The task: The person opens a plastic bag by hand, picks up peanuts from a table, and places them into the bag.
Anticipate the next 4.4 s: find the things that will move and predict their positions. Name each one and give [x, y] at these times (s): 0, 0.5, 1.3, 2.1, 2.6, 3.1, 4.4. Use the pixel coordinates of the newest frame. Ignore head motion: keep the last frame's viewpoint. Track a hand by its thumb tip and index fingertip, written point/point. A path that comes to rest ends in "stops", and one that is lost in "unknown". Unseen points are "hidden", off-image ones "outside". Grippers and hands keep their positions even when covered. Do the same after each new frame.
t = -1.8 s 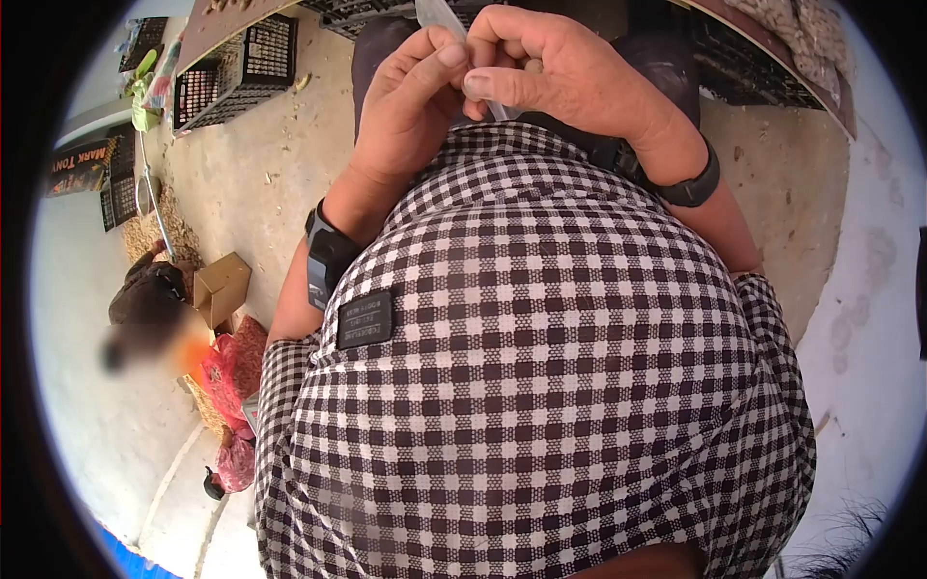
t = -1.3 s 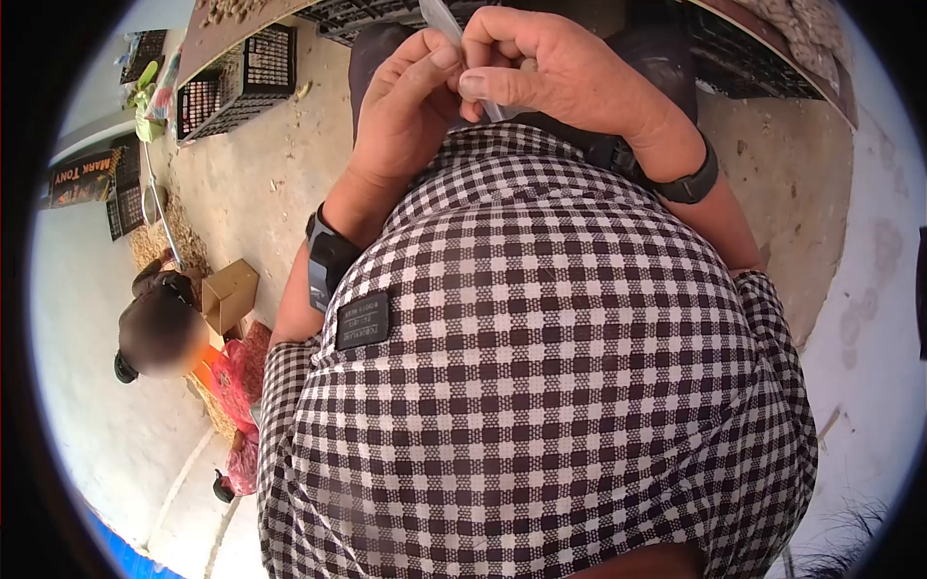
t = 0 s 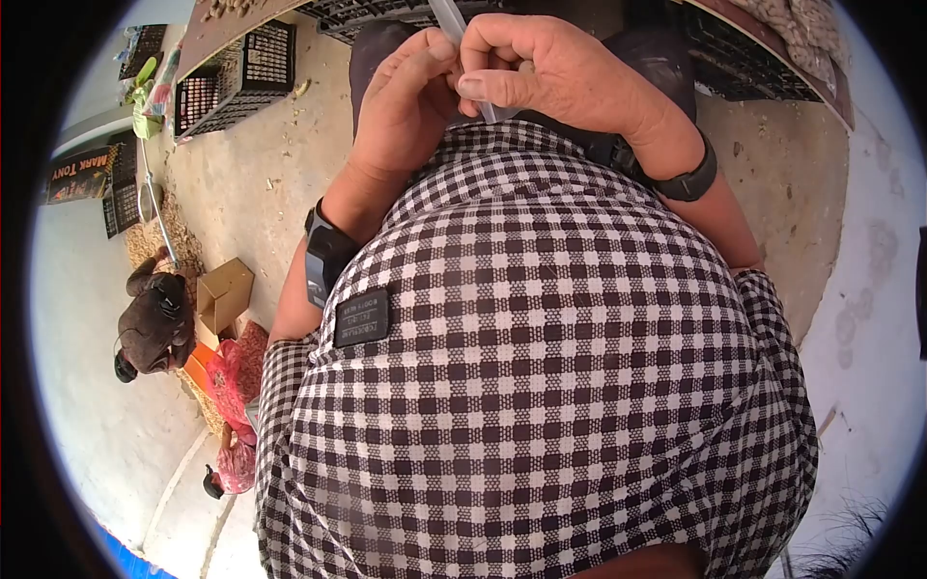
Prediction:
clear plastic zip bag: [462, 52] [463, 52] [454, 41] hidden hidden [511, 96] [478, 108]
left hand: [440, 44]/[456, 63] [445, 43]/[464, 65] [462, 52]/[493, 65] [455, 43]/[507, 56] [427, 48]/[482, 46] [418, 52]/[444, 76] [319, 101]/[332, 103]
right hand: [460, 89]/[476, 87] [468, 92]/[484, 92] [486, 97]/[495, 96] [491, 94]/[505, 98] [459, 63]/[455, 60] [455, 62]/[428, 39] [552, 57]/[541, 52]

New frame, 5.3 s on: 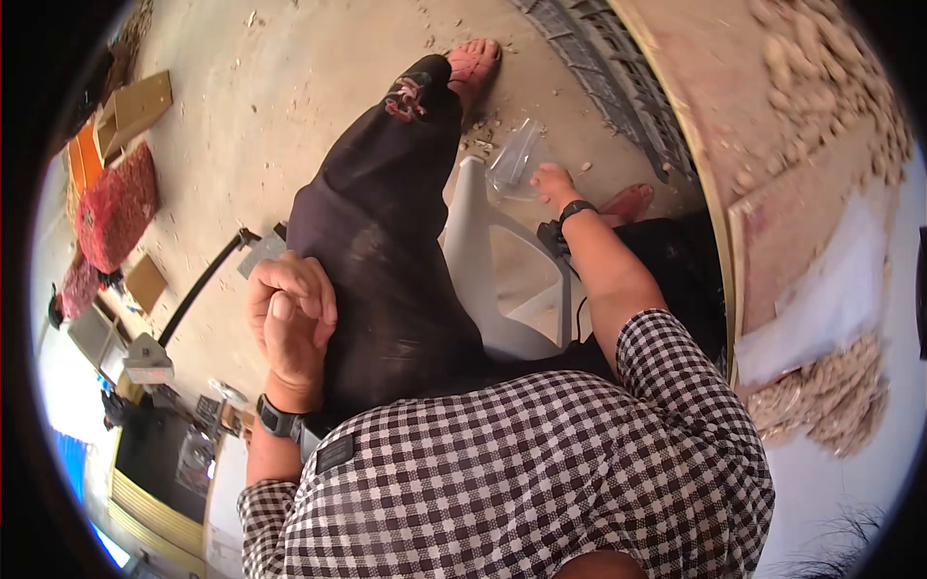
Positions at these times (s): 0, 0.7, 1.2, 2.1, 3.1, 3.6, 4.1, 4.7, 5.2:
clear plastic zip bag: [517, 159] [522, 166] [526, 167] [289, 564] [322, 539] [366, 535] [361, 503] [361, 493] [351, 494]
left hand: [276, 294]/[300, 289] [260, 333]/[294, 339] [268, 364]/[298, 373] [357, 357]/[361, 316] [323, 458]/[333, 422] [342, 468]/[356, 452] [337, 465]/[365, 423] [339, 449]/[356, 429] [332, 463]/[355, 426]
right hand: [532, 173]/[534, 164] [530, 185]/[534, 188] [531, 185]/[535, 190] [363, 376]/[345, 338] [342, 506]/[356, 465] [372, 499]/[387, 465] [370, 459]/[385, 433] [371, 461]/[372, 457] [368, 449]/[368, 444]

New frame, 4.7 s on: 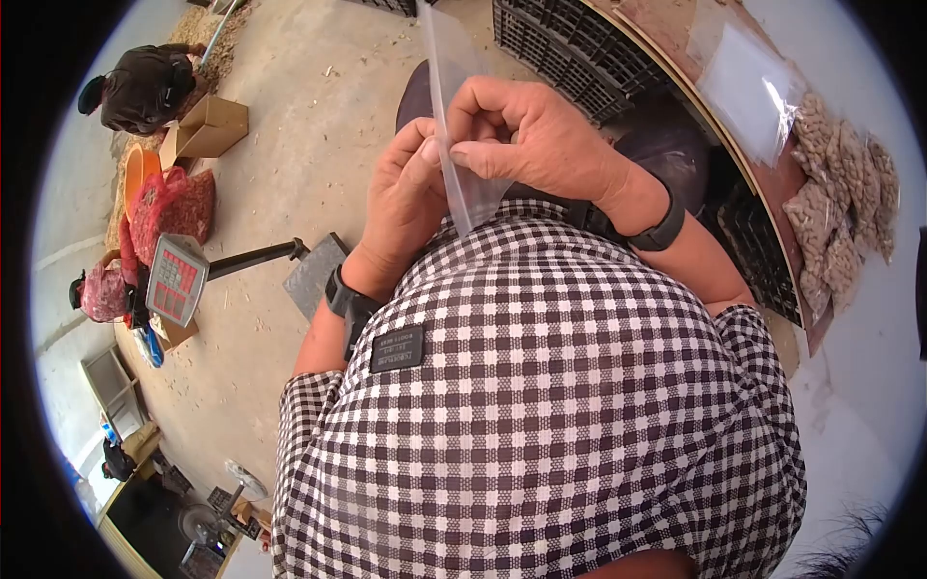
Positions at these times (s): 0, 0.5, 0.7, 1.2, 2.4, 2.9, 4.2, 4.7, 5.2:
clear plastic zip bag: [455, 116] [445, 118] [437, 122] [443, 120] [424, 143] [429, 146] [434, 139] stops
left hand: [430, 136]/[451, 134] [418, 143]/[449, 137] [410, 154]/[449, 144] [421, 152]/[460, 136] [422, 154]/[450, 134] [401, 153]/[448, 143] [418, 157]/[445, 156] [420, 144]/[446, 146] [425, 148]/[442, 150]
right hand: [459, 154]/[462, 146] [455, 158]/[458, 148] [454, 165]/[457, 154] [459, 165]/[462, 154] [439, 183]/[436, 176] [444, 172]/[434, 175] [443, 157]/[452, 181] [448, 155]/[445, 169] [448, 157]/[448, 162]

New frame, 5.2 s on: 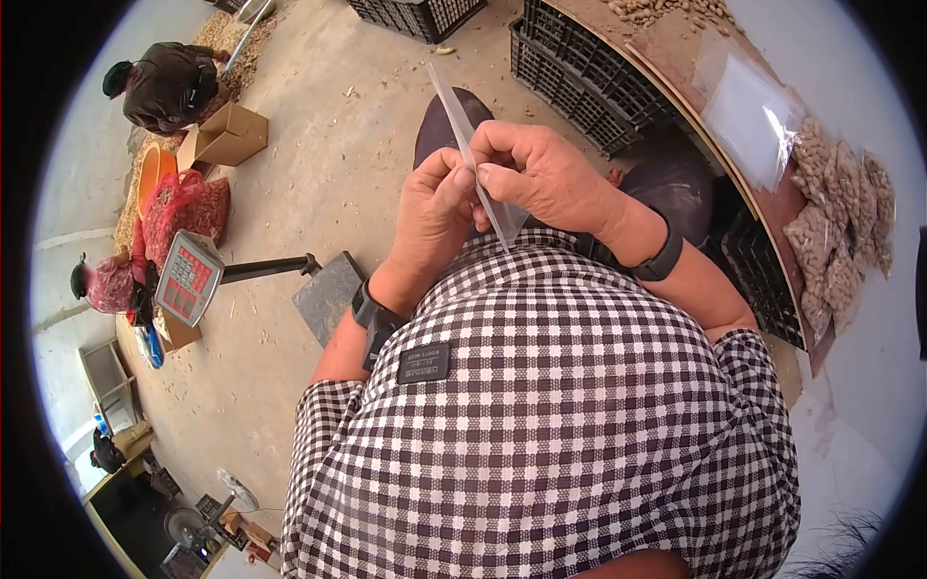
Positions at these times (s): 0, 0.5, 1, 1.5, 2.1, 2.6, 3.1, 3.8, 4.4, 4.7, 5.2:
left hand: [459, 167]/[472, 171] [455, 163]/[466, 173] [448, 161]/[458, 173] [455, 164]/[463, 176] [454, 164]/[464, 176] [457, 162]/[465, 176] [458, 165]/[466, 177] [452, 161]/[473, 169] [456, 161]/[474, 167] [451, 173]/[465, 169] [469, 174]/[474, 190]
right hand: [479, 176]/[478, 181] [480, 170]/[478, 173] [478, 153]/[465, 164] [475, 151]/[473, 170] [477, 153]/[471, 173] [478, 151]/[472, 170] [476, 150]/[474, 173] [474, 155]/[474, 174] [475, 156]/[469, 172] [458, 170]/[477, 178] [457, 173]/[494, 184]

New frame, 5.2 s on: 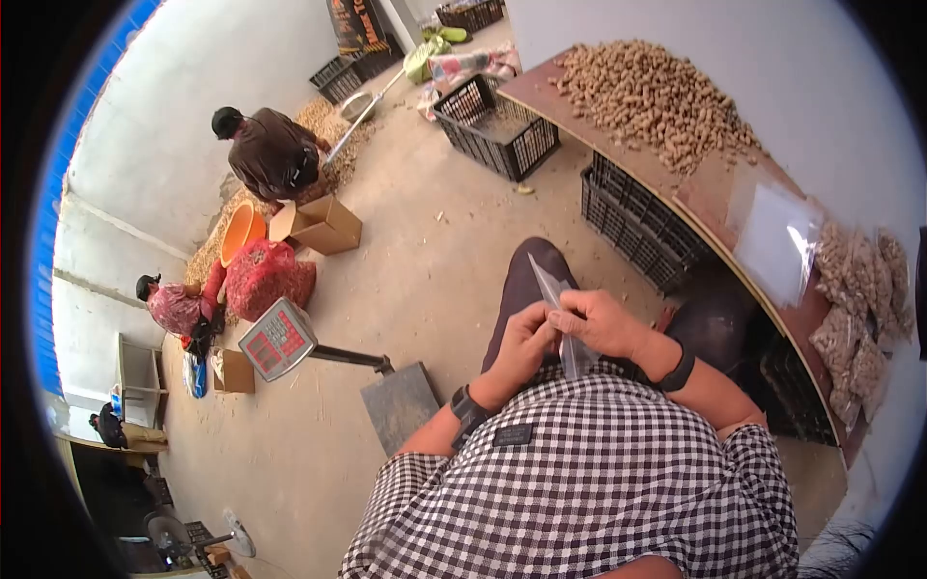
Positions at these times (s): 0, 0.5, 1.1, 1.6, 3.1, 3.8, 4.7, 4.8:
clear plastic zip bag: [562, 317] [557, 313] [603, 284] [600, 286] [546, 291] [578, 273] [600, 269] [605, 258]
left hand: [559, 318]/[561, 329] [563, 315]/[566, 327] [588, 290]/[591, 300] [586, 283]/[588, 304] [540, 272]/[534, 285] [562, 260]/[563, 241] [578, 249]/[569, 255] [585, 233]/[572, 242]
right hand: [553, 317]/[575, 326] [555, 316]/[573, 323] [612, 279]/[609, 297] [598, 295]/[595, 307] [566, 286]/[565, 279] [592, 300]/[589, 292] [614, 277]/[612, 254] [626, 263]/[627, 240]

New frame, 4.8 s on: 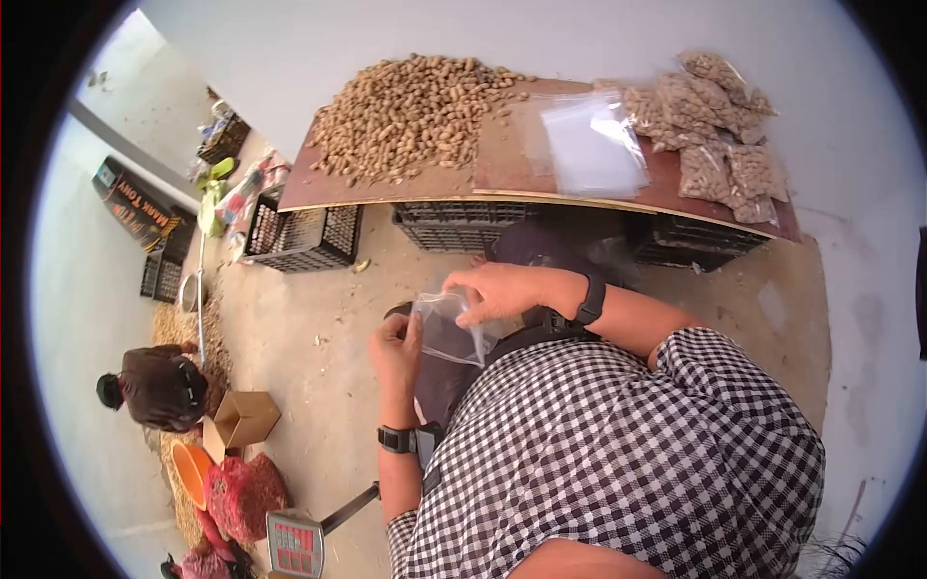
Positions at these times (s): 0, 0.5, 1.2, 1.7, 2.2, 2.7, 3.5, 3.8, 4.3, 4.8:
clear plastic zip bag: [448, 324] [427, 270] [394, 198] [377, 183] [340, 203] [344, 204] [343, 194] [342, 199] [336, 209] [346, 205]
handful of peanuts: hidden hidden hidden hidden hidden [401, 132] [337, 174] [354, 193] [326, 229] hidden
left hand: [417, 316]/[414, 329] [409, 254]/[407, 265] [375, 197]/[371, 214] [364, 184]/[362, 198] [320, 205]/[324, 218] [329, 206]/[329, 221] [338, 192]/[339, 208] [341, 194]/[342, 209] stops
right hand: [465, 321]/[454, 294] [413, 260]/[407, 261] [403, 141]/[399, 125] [402, 153]/[380, 136] [399, 151]/[379, 138] [404, 138]/[386, 135] [338, 177]/[331, 177] [359, 192]/[349, 194] [356, 183]/[343, 178] [372, 163]/[352, 146]

